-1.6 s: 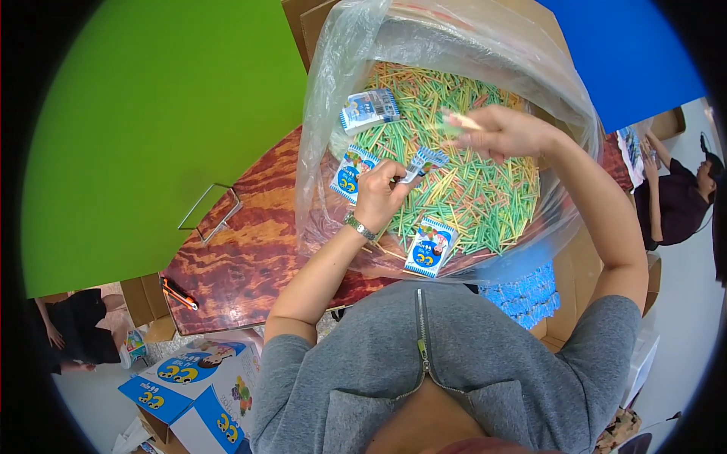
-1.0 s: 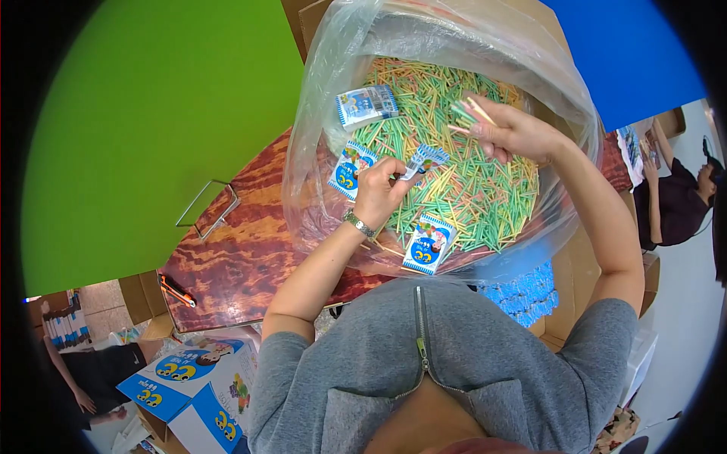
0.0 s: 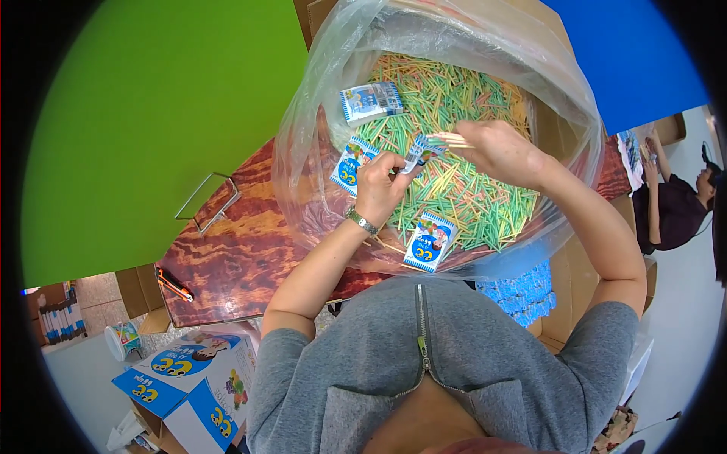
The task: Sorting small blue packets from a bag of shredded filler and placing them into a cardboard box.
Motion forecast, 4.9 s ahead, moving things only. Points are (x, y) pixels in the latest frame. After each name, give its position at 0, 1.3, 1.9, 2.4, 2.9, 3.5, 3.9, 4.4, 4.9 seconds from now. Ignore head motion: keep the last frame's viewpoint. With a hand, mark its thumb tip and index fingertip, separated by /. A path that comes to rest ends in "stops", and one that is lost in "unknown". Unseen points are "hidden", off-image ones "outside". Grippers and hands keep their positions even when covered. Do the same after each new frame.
small blue and white candy packet: (417, 154) (422, 168) (412, 166) (412, 161) (412, 168) (413, 160) (368, 184) (359, 172) (355, 178)
small blue and white candy packet: (429, 242) (429, 242) (429, 242) (429, 242) (429, 242) (429, 242) (429, 242) (426, 242) (430, 203)
bunch of pastel candy sticks: (452, 141) (455, 150) (444, 148) (439, 154) (443, 159) (422, 145) hidden hidden hidden
left hand: (417, 170)/(403, 170) (405, 177)/(406, 168) (411, 173)/(406, 168) (411, 171)/(404, 165) (408, 173)/(400, 167) (422, 175)/(416, 158) (373, 192)/(369, 180) (365, 172)/(349, 152) (426, 214)/(424, 209)
right hand: (457, 147)/(465, 136) (463, 161)/(477, 161) (460, 157)/(464, 149) (472, 156)/(468, 147) (464, 168)/(468, 159) (446, 164)/(439, 136) (452, 189)/(448, 178) (443, 221)/(448, 211) (445, 193)/(450, 181)

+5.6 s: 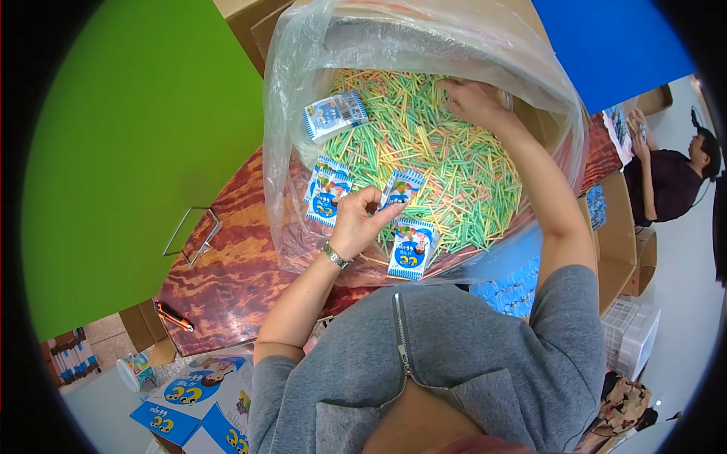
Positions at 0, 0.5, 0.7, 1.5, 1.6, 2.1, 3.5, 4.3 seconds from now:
small blue and white candy packet: (399, 193) (400, 193) (399, 193) (394, 170) (395, 153) (395, 156) (369, 195) (325, 205)
small blue and white candy packet: (410, 250) (410, 250) (410, 250) (410, 250) (410, 250) (410, 250) (410, 250) (402, 221)
bunch of pastel candy sticks: hidden hidden hidden (447, 105) (448, 122) (445, 139) hidden hidden
left hand: (401, 208)/(378, 213) (399, 209)/(388, 212) (401, 210)/(390, 212) (401, 182)/(399, 177) (403, 162)/(407, 153) (397, 171)/(390, 170) (373, 206)/(364, 186) (395, 231)/(389, 210)
right hand: (445, 106)/(434, 86) (438, 105)/(430, 85) (430, 89)/(434, 81) (445, 113)/(449, 117) (442, 128)/(444, 140) (436, 152)/(436, 156) (393, 202)/(368, 150) (424, 210)/(427, 203)

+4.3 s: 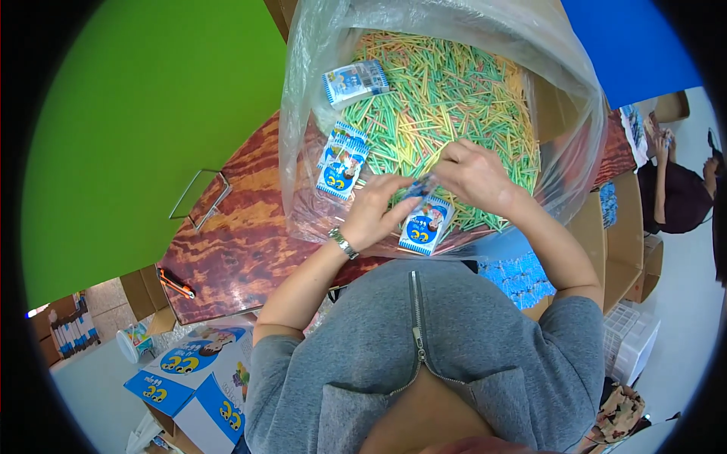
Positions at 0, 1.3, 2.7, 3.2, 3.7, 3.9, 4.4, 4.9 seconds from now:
small blue and white candy packet: (419, 191) (458, 158) (426, 150) (423, 161) (421, 163) (423, 156) (417, 105) (406, 122)
bunch of pastel candy sticks: hidden hidden hidden hidden hidden hidden (460, 149) (446, 99)
left hand: (411, 199)/(406, 178) (433, 201)/(432, 176) (427, 174)/(407, 175) (422, 180)/(407, 182) (422, 182)/(406, 185) (419, 178)/(405, 182) (421, 112)/(430, 109) (404, 138)/(392, 139)
right hand: (443, 181)/(446, 174) (465, 146)/(458, 137) (479, 36)/(475, 30) (453, 23)/(452, 20) (448, 32)/(449, 31) (464, 36)/(465, 37) (442, 121)/(441, 136) (446, 111)/(446, 110)

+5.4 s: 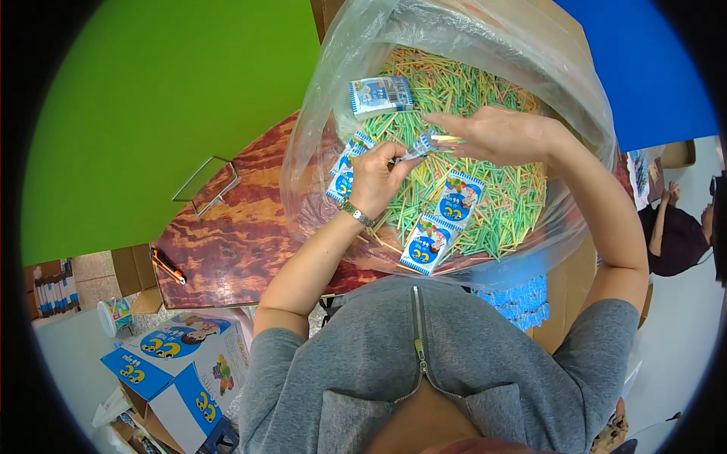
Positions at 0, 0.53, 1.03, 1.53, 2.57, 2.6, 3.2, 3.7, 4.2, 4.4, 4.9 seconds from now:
small blue and white candy packet: (417, 148) (421, 151) (366, 171) (370, 184) (350, 191) stops
small blue and white candy packet: (458, 200) (458, 200) (458, 200) (460, 195) (446, 186) (444, 186) (444, 186) (432, 149) (446, 168) (435, 160) (426, 163)
bunch of pastel candy sticks: hidden hidden hidden hidden hidden hidden hidden (485, 139) (474, 198) (472, 189) (466, 152)
left hand: (416, 159)/(404, 156) (415, 165)/(412, 157) (351, 162)/(364, 164) (370, 177)/(365, 164) (443, 201)/(425, 202) (441, 202)/(423, 203) (439, 204)/(422, 204) (439, 157)/(436, 157) (447, 169)/(453, 168) (435, 162)/(439, 159) (425, 178)/(407, 175)
right hand: (458, 151)/(427, 115) (440, 145)/(422, 91) (435, 171)/(415, 135) (472, 186)/(476, 178) (508, 70)/(508, 59) (506, 69)/(506, 59) (499, 97)/(500, 93) (478, 119)/(472, 126) (455, 183)/(446, 186) (458, 184)/(448, 185) (467, 170)/(445, 140)

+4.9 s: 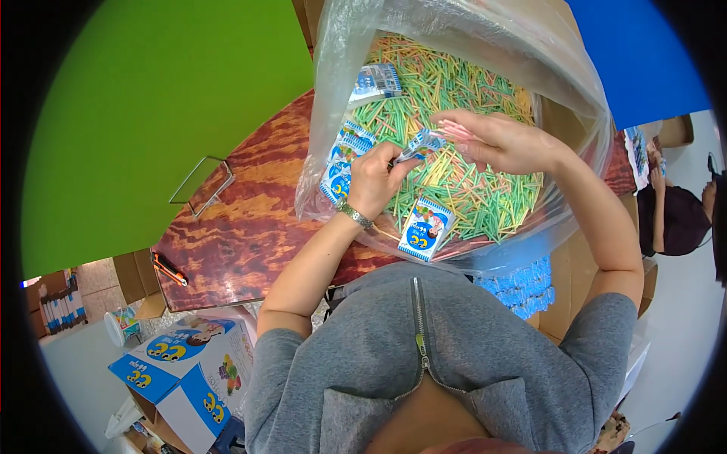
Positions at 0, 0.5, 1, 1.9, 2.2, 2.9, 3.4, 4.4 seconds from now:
small blue and white candy packet: (418, 146) (417, 155) (417, 155) (363, 173) (343, 183) stops
small blue and white candy packet: (426, 228) (426, 228) (426, 228) (425, 229) (437, 223) (438, 182) (441, 186) (457, 202)
bunch of pastel candy sticks: (457, 132) (444, 147) hidden hidden hidden hidden hidden hidden
left hand: (418, 162)/(400, 160) (410, 162)/(404, 155) (414, 165)/(408, 152) (363, 179)/(361, 162) (414, 209)/(410, 190) (431, 197)/(419, 195) (434, 199)/(417, 201) (451, 214)/(436, 210)
right hand: (458, 149)/(435, 121) (455, 156)/(432, 126) (441, 140)/(425, 111) (438, 213)/(444, 200) (440, 205)/(447, 198) (441, 178)/(438, 166) (530, 109)/(537, 113) (519, 109)/(516, 93)

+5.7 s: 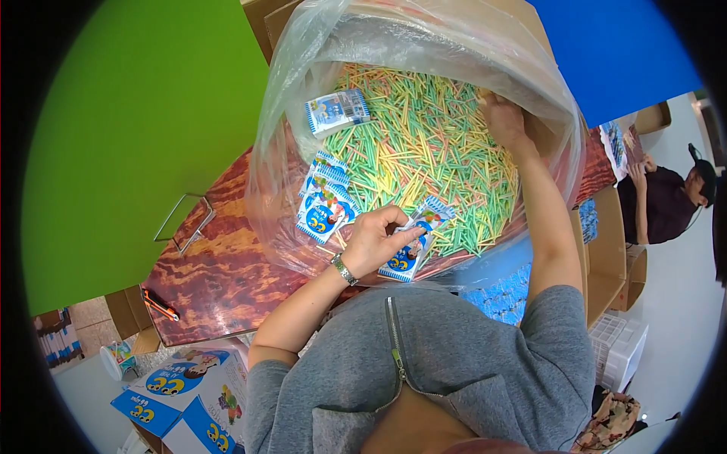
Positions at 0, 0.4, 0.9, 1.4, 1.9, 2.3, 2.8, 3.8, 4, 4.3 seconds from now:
small blue and white candy packet: (426, 221) (405, 153) (382, 163) (385, 170) (385, 175) (372, 167) (374, 175) (337, 220) (335, 214) (323, 211)
bunch of pastel candy sticks: hidden (451, 170) (433, 162) (413, 164) (401, 165) (386, 139) (392, 151) hidden hidden hidden
left hand: (419, 232)/(403, 231) (410, 165)/(412, 159) (383, 177)/(377, 179) (385, 183)/(372, 181) (387, 187)/(376, 185) (377, 178)/(373, 176) (380, 184)/(376, 178) (333, 230)/(328, 221) (329, 216)/(320, 205) (373, 231)/(366, 209)
right hand: (485, 107)/(490, 100) (443, 148)/(436, 159) (431, 169)/(418, 164) (420, 167)/(388, 124) (409, 168)/(368, 121) (403, 167)/(394, 147) (435, 126)/(434, 93) (413, 233)/(417, 212) (413, 233)/(420, 214) (421, 225)/(419, 220)

